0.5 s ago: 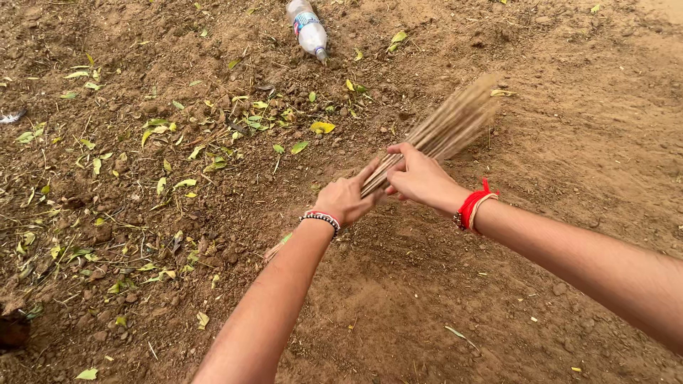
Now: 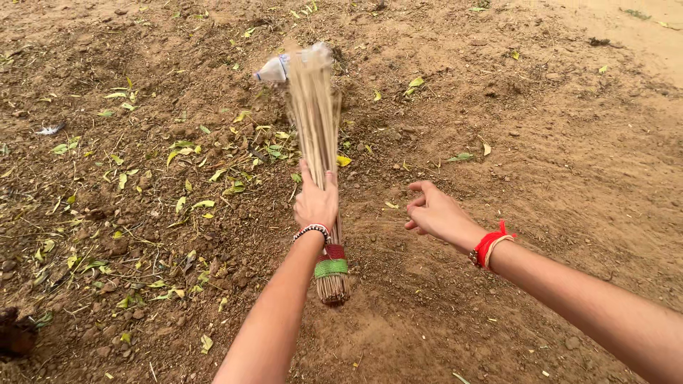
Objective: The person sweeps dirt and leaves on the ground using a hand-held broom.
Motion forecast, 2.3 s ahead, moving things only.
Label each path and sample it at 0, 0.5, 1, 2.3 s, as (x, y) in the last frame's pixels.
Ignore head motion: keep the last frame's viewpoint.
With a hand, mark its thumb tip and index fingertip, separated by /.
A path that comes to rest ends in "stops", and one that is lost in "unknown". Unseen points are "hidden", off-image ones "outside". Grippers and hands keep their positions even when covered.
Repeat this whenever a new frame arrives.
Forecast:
straw hand broom: (321, 176) (338, 200) (367, 240) (383, 215)
left hand: (329, 173)/(297, 157) (341, 221)/(317, 192) (357, 261)/(351, 220) (384, 239)/(366, 200)
right hand: (416, 213)/(411, 187) (425, 215)/(418, 186) (397, 215)/(389, 187) (413, 200)/(408, 165)

